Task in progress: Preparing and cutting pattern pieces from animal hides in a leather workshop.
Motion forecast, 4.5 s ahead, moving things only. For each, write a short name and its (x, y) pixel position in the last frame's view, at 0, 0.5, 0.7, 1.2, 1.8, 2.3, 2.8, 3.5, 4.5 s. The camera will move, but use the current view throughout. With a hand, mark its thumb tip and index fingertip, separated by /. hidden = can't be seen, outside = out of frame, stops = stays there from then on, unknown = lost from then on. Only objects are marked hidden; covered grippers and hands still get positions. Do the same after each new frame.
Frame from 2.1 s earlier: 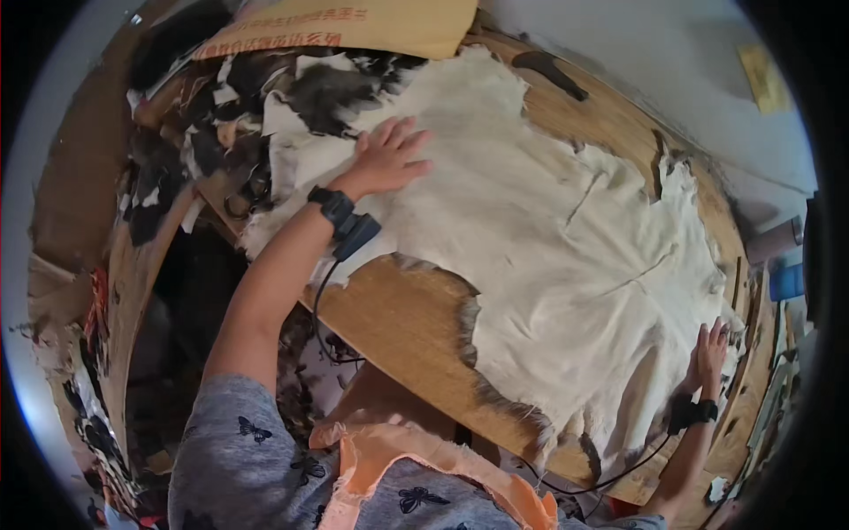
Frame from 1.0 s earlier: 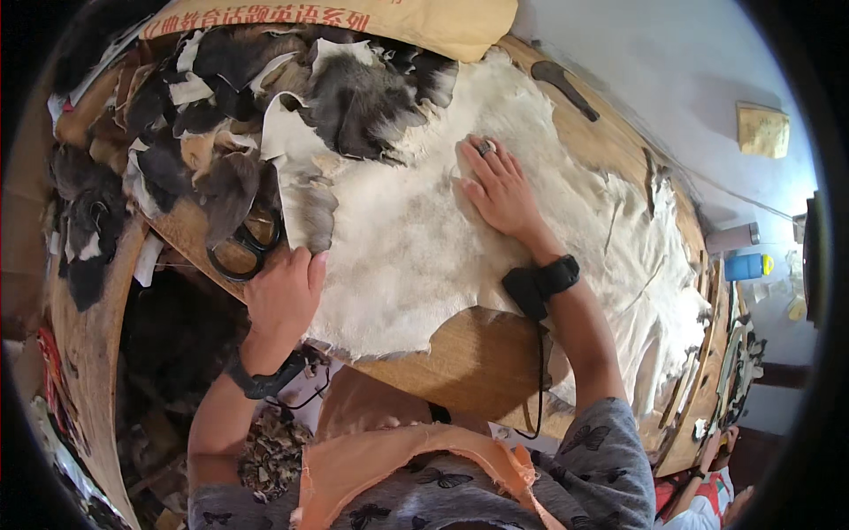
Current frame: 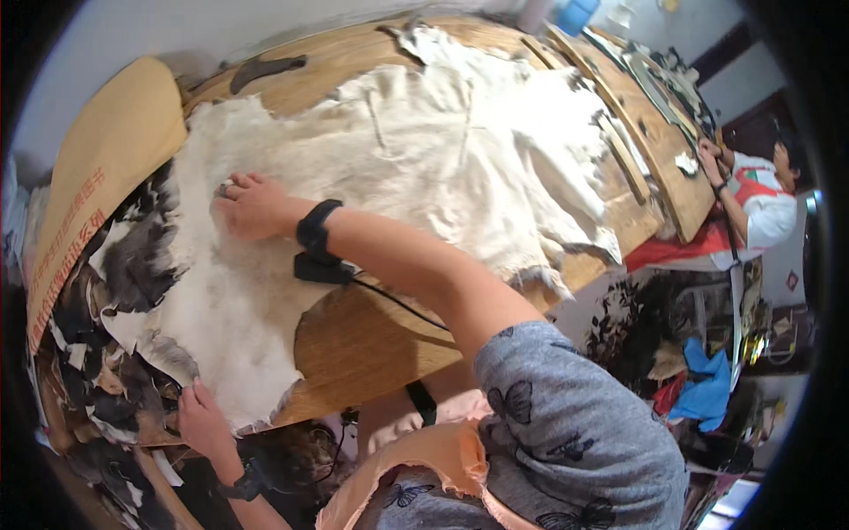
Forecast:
large animal hide with cream underside and grey fur: (378, 172) (383, 200) (408, 193) (407, 198) (406, 206) (472, 172) (460, 179) (466, 165) (472, 179)
left hand: (198, 384)/(200, 396) (392, 336)/(397, 299) (427, 314)/(449, 279) (439, 314)/(452, 300) (433, 341)/(438, 329) (423, 125)/(433, 135) (451, 84)/(450, 79) (456, 101)/(440, 83) (452, 93)/(436, 74)
right hand: (226, 229)/(215, 203) (447, 139)/(442, 131) (453, 139)/(443, 120) (445, 168)/(427, 144) (448, 161)/(429, 139) (489, 297)/(461, 287) (591, 216)/(580, 198) (599, 213)/(588, 208) (606, 267)/(593, 252)

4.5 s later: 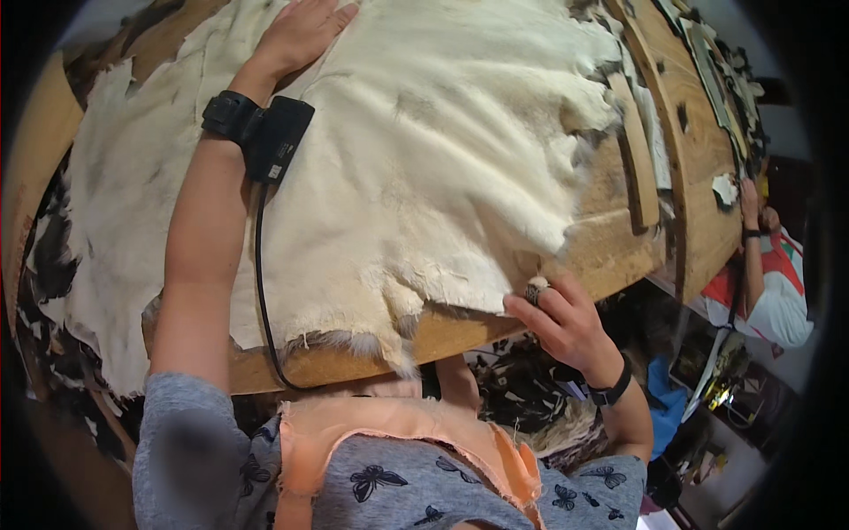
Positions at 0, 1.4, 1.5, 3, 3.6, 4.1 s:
large animal hide with cream underside and grey fur: (325, 152) (351, 120) (355, 120) (244, 170) (252, 171) (251, 177)
left hand: (351, 9)/outside (335, 18)/outside (339, 19)/outside (262, 39)/(290, 21) (279, 84)/(291, 30) (279, 72)/(290, 23)
right hand: (533, 322)/(515, 299) (569, 175)/(552, 166) (572, 177)/(555, 168) (409, 319)/(400, 297) (410, 353)/(383, 324) (423, 350)/(400, 330)

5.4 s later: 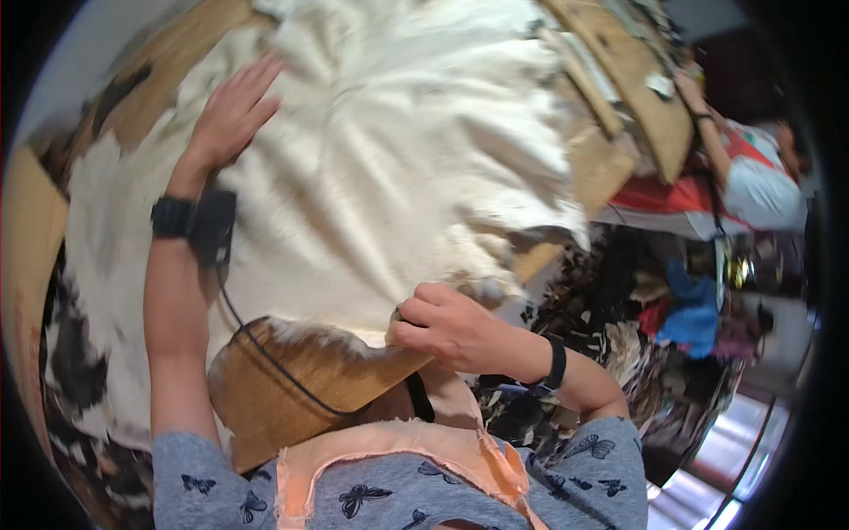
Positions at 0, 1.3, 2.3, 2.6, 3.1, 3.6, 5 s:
large animal hide with cream underside and grey fur: (299, 185) (374, 136) (372, 125) (367, 119) (371, 107) (385, 83) (329, 137)
left hand: (271, 102)/(275, 64) (357, 60)/(344, 30) (351, 62)/(321, 27) (353, 60)/(326, 27) outside (391, 16)/outside (330, 43)/(303, 31)
right hand: (428, 344)/(415, 335) (538, 177)/(522, 171) (539, 187)/(530, 180) (554, 189)/(545, 182) (548, 76)/(536, 63) (553, 97)/(544, 95) outside

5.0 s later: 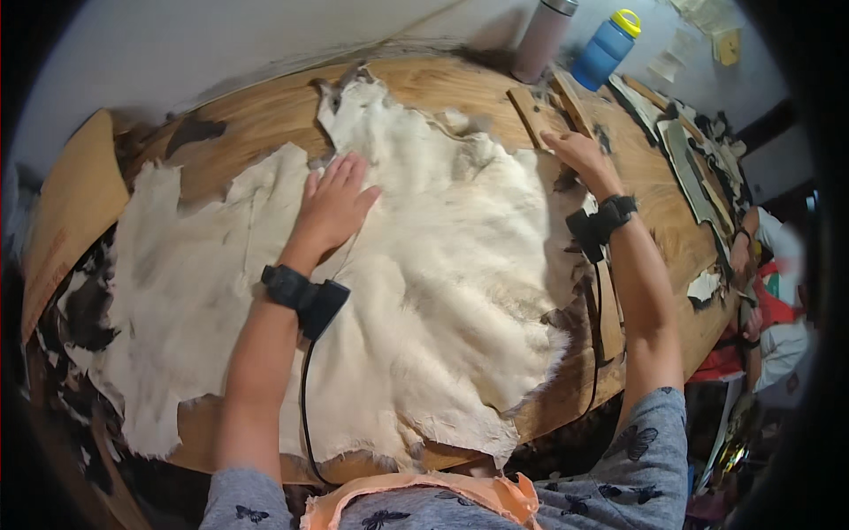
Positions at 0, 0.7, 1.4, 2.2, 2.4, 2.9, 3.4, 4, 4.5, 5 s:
large animal hide with cream underside and grey fur: (345, 272) (350, 270) (356, 274) (355, 280) (353, 283) (308, 292) (301, 309) (294, 309) (297, 303) (296, 302)
left hand: (368, 188)/(355, 160) (361, 195)/(354, 164) (361, 193)/(355, 163) (358, 196)/(351, 164) (376, 191)/(365, 160) (204, 263)/(201, 232) (175, 289)/(162, 264) (260, 301)/(253, 256) (267, 234)/(261, 193) (267, 237)/(261, 197)
right hand: (545, 135)/(558, 141) (559, 137)/(566, 143) (607, 158)/(616, 174) (591, 194)/(600, 201) (605, 200)/(617, 203) (490, 262)/(491, 233) (473, 275)/(477, 240) (460, 248)/(461, 210) (459, 262)/(463, 221) (485, 267)/(483, 236)

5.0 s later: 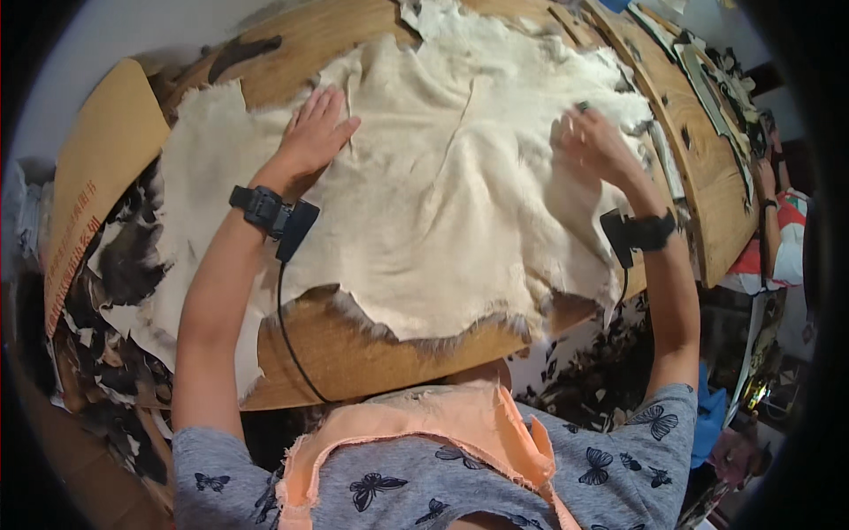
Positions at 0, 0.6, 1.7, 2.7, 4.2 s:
large animal hide with cream underside and grey fur: (391, 185) (396, 190) (398, 209) (416, 183) (398, 180)
left hand: (357, 124)/(340, 93) (475, 154)/(467, 120) (445, 153)/(449, 112) (437, 154)/(441, 116) (185, 367)/(190, 376)
right hand: (567, 140)/(563, 114) (489, 328)/(477, 305) (499, 332)/(486, 309) (554, 330)/(559, 322) (614, 247)/(609, 245)

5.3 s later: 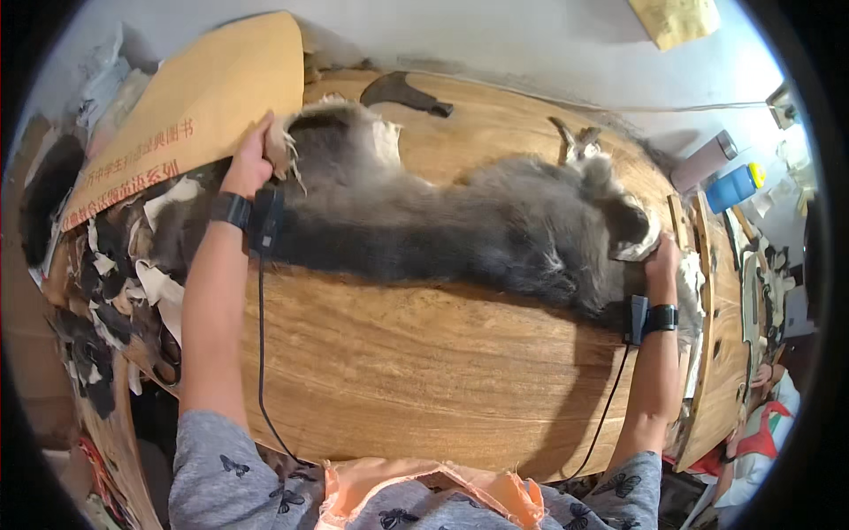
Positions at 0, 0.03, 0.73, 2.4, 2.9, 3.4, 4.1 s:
large animal hide with cream underside and grey fur: (444, 232) (443, 231) (453, 224) (560, 240) (573, 239) (569, 253) (562, 238)
left hand: (268, 109)/(279, 112) (269, 106)/(279, 110) (231, 181)/(237, 180) (580, 205)/(573, 197) (619, 226)/(612, 211) (622, 226)/(614, 216) (607, 190)/(605, 184)
right hand: (663, 228)/(658, 225) (664, 228)/(658, 224) (690, 281)/(683, 268) (690, 340)/(680, 354) (704, 322)/(697, 315) (681, 350)/(680, 337) (678, 314)/(684, 316)

